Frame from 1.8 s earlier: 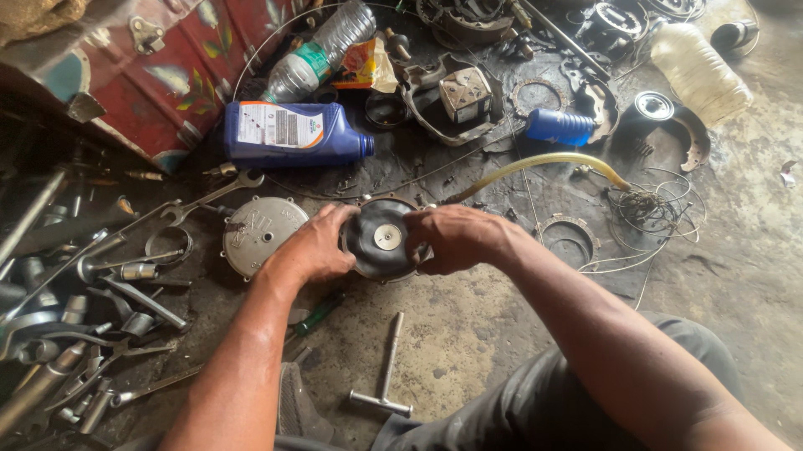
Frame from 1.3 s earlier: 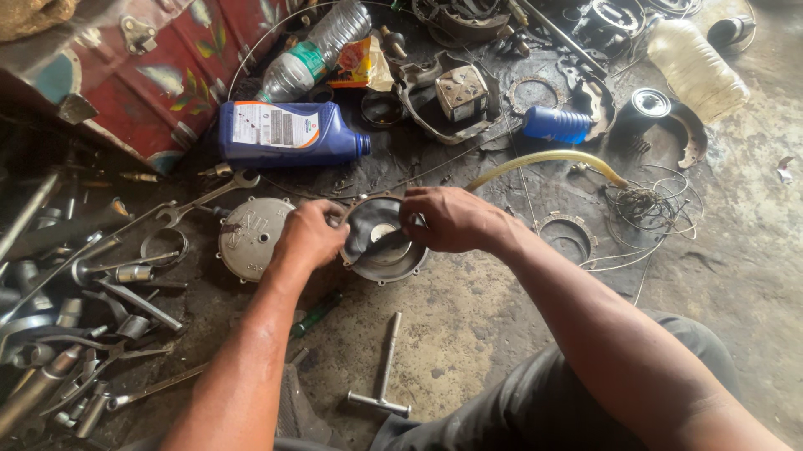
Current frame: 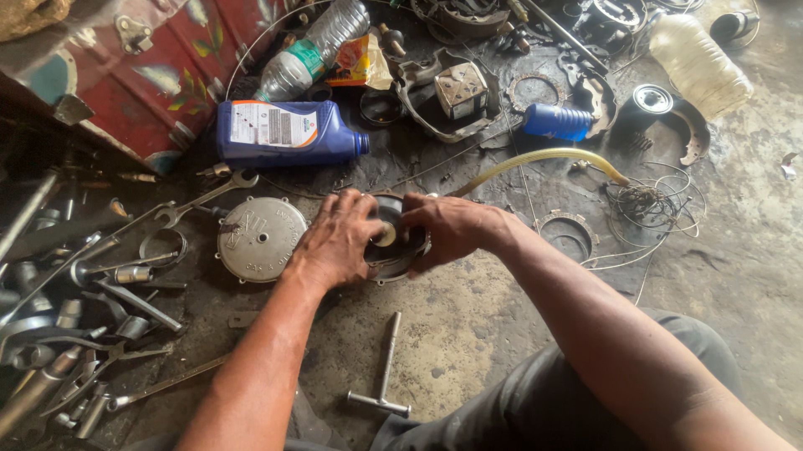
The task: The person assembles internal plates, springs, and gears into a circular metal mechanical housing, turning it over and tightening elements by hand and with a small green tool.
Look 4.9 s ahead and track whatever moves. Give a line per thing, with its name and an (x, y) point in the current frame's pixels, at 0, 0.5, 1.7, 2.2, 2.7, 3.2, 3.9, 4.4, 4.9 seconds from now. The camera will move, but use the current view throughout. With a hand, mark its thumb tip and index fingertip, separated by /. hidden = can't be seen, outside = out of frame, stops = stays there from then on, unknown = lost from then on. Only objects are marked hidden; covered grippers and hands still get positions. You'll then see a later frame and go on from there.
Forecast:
black rubber diaphragm with metal center disc: (386, 234) (383, 236) (382, 237) (386, 239) (365, 225) (373, 227) (386, 235) (385, 242) (385, 242)
left hand: (365, 263)/(376, 230) (376, 283)/(371, 191) (365, 286)/(369, 195) (356, 239)/(343, 209) (351, 221)/(352, 215) (350, 242)/(350, 231) (372, 235)/(366, 231) (366, 240)/(354, 241) (337, 246)/(346, 240)
right hand: (412, 278)/(391, 238) (405, 215)/(403, 200) (399, 216)/(401, 205) (398, 221)/(401, 194) (368, 265)/(374, 241) (384, 244)/(391, 235) (393, 227)/(401, 204) (395, 228)/(398, 206) (390, 227)/(397, 209)

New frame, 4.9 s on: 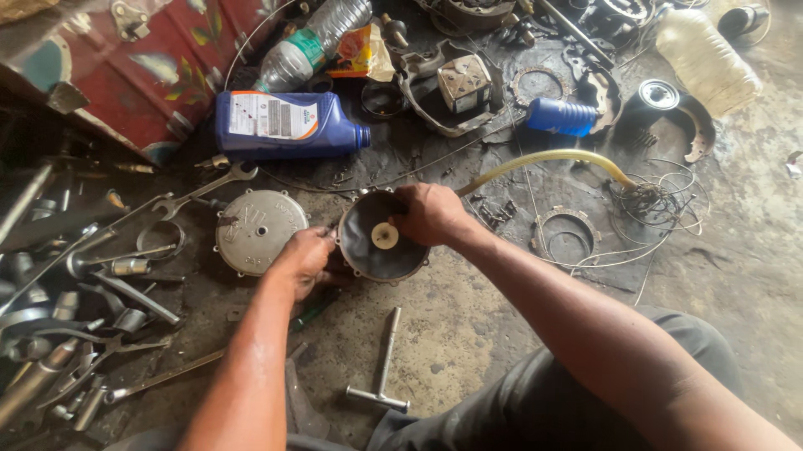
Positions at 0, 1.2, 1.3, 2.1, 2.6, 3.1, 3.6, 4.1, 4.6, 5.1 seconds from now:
black rubber diaphragm with metal center disc: (385, 236) (399, 233) (401, 220) (430, 219) (424, 209) (421, 200) (412, 211) (402, 199) (423, 202) (420, 213)
round metal housing with yellow hoses: (383, 236) (390, 224) (385, 200) (441, 128) (437, 113) (427, 116) (413, 108) (421, 116) (432, 117) (440, 112)
left hand: (337, 239)/(346, 233) (326, 195)/(378, 194) (317, 185)/(362, 169) (329, 195)/(365, 140) (327, 195)/(367, 131) (340, 173)/(371, 120) (328, 173)/(360, 111) (294, 188)/(348, 116) (314, 190)/(352, 119) (326, 190)/(347, 118)
right hand: (391, 221)/(398, 202) (402, 210)/(385, 191) (404, 200)/(384, 187) (461, 184)/(456, 171) (481, 172)/(453, 170) (469, 170)/(447, 184) (459, 179)/(436, 172) (451, 153)/(454, 148) (455, 200)/(457, 188) (480, 170)/(457, 178)

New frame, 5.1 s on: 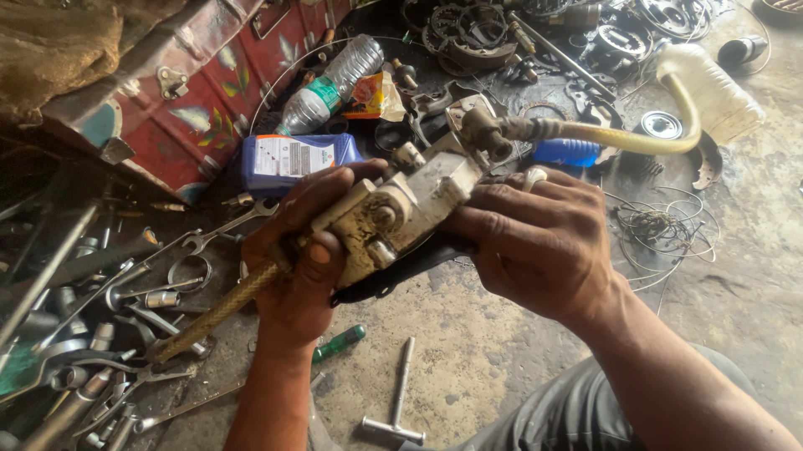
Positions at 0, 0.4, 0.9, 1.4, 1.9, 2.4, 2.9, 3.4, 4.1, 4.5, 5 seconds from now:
black rubber diaphragm with metal center disc: (412, 263) (419, 261) (433, 284) (452, 354) (435, 343) (463, 313) (420, 353) (386, 376) stops
round metal housing with yellow hoses: (401, 210) (400, 212) (340, 188) (342, 201) (339, 212) (323, 205) (302, 208) (372, 241) (390, 256) (385, 262) (383, 266)
left hand: (329, 246)/(348, 179) (308, 262)/(334, 168) (189, 205)/(254, 137) (220, 198)/(288, 161) (248, 198)/(284, 174) (232, 199)/(277, 167) (219, 210)/(263, 179) (302, 210)/(343, 204) (341, 226)/(347, 240) (348, 253)/(333, 277) (334, 235)/(327, 211)
right hand: (470, 216)/(449, 225) (476, 211)/(461, 231) (491, 227)/(470, 233) (446, 327)/(432, 321) (438, 315)/(423, 313) (528, 268)/(511, 259) (419, 324)/(411, 313) (434, 241)/(420, 222) (418, 258)/(421, 238) (414, 261)/(420, 245) (394, 361)/(367, 348)

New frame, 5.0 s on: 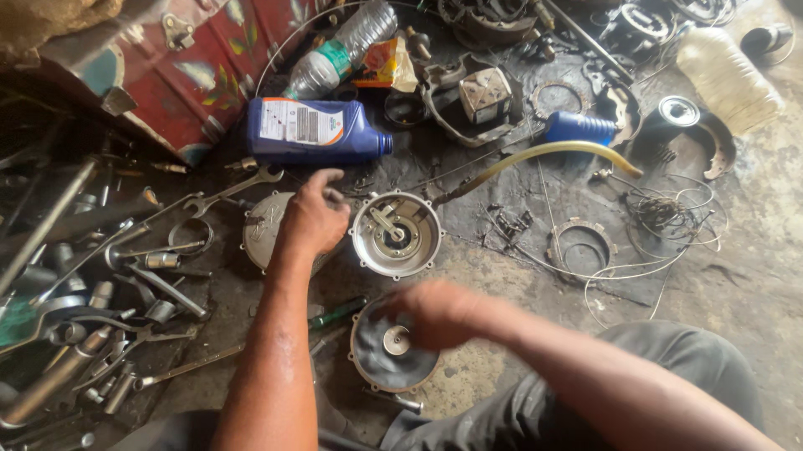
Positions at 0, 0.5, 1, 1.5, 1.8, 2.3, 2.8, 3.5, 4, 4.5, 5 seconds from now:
black rubber diaphragm with metal center disc: (395, 342) (395, 342) (393, 349) (444, 337) (514, 293) stops
round metal housing with yellow hoses: (397, 234) (397, 234) (397, 234) (401, 229) (404, 228) (413, 229) (406, 229) stops
green-handled screwdriver: (334, 314) (333, 265) (364, 179) (386, 190) (391, 188) (393, 188) (381, 184) (356, 189) (351, 189) stops
metal T-handle socket wrench: (397, 400) (397, 400) (397, 400) (397, 400) (397, 400) (490, 300) (494, 112) (414, 160) (409, 180) stops
left hand: (346, 203)/(340, 179) (354, 219)/(346, 208) (389, 202)/(363, 210) (393, 221)/(375, 213) (395, 220)/(375, 214) (392, 225)/(366, 215) (378, 232)/(371, 202) (369, 232)/(349, 218) stops
right hand: (402, 333)/(374, 319) (344, 311)/(330, 304) (408, 410)/(354, 361) (414, 307)/(404, 298) (424, 324)/(429, 318) (417, 327)/(410, 316) (444, 201)/(435, 207) (444, 199)/(435, 171) (440, 204)/(429, 180) (435, 205)/(425, 179) (442, 198)/(433, 173)

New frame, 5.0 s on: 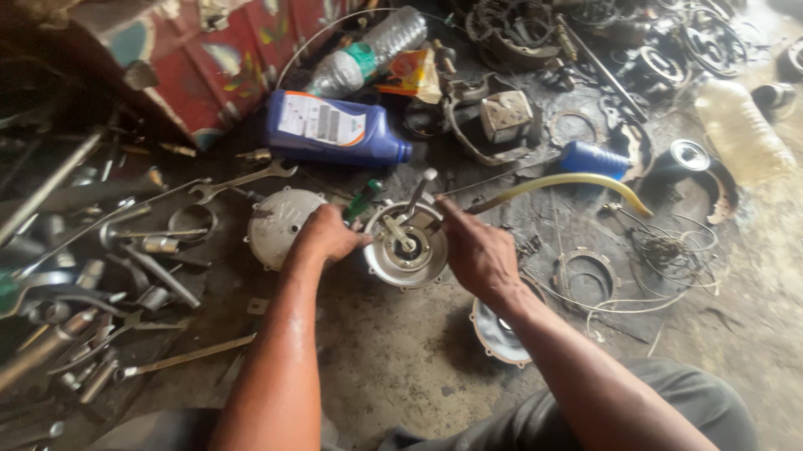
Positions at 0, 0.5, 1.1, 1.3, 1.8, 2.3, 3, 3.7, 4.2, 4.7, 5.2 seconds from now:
green-handled screwdriver: (360, 202) (362, 201) (358, 202) (361, 201) (359, 205) (358, 202) (393, 201) (381, 196) (395, 201) stops
metal T-handle socket wrench: (425, 198) (431, 191) (400, 206) (395, 220) (398, 223) (388, 394) (405, 380) stops
left hand: (370, 241)/(348, 232) (369, 241)/(347, 235) (367, 242)/(350, 235) (368, 241)/(350, 234) (368, 244)/(346, 237) (365, 242)/(348, 235) (409, 243)/(380, 210) (401, 235)/(373, 215) (404, 240)/(381, 224) (405, 242)/(375, 213) (407, 247)/(373, 211)
right hand: (449, 219)/(443, 192) (448, 224)/(440, 194) (425, 234)/(409, 203) (426, 241)/(404, 216) (419, 251)/(404, 221) (408, 388)/(398, 385) (436, 272)/(415, 250) (444, 259)/(423, 238) (446, 259)/(420, 240) (445, 253)/(437, 242) (442, 252)/(440, 238)

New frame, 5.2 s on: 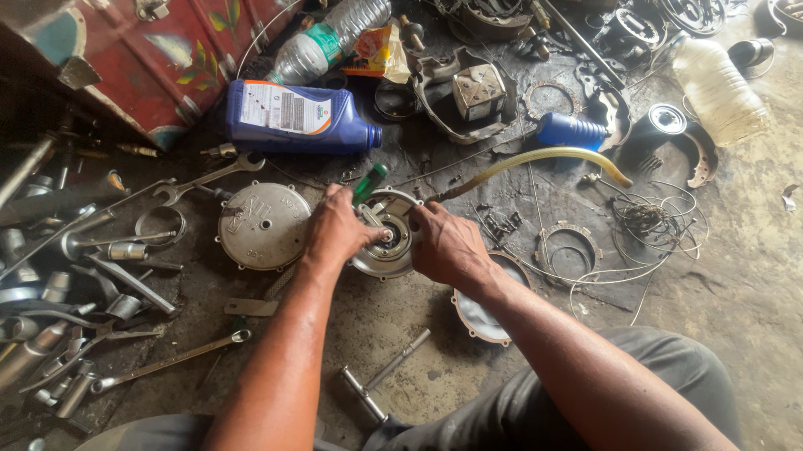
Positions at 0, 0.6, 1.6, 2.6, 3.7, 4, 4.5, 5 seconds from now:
green-handled screwdriver: (368, 185) (361, 182) (425, 198) (404, 216) (403, 227) (406, 218) (410, 202) hidden
left hand: (386, 234)/(349, 200) (384, 230)/(343, 195) (410, 220)/(411, 219) (408, 232)/(401, 222) (420, 281)/(395, 231) (416, 284)/(394, 218) (427, 280)/(392, 192) (430, 277)/(385, 193)
right hand: (419, 237)/(417, 224) (431, 229)/(432, 208) (428, 186)/(419, 140) (408, 208)/(384, 176) (398, 167)/(399, 204) (397, 177)/(396, 205) (440, 125)/(422, 166) (404, 136)/(401, 184)

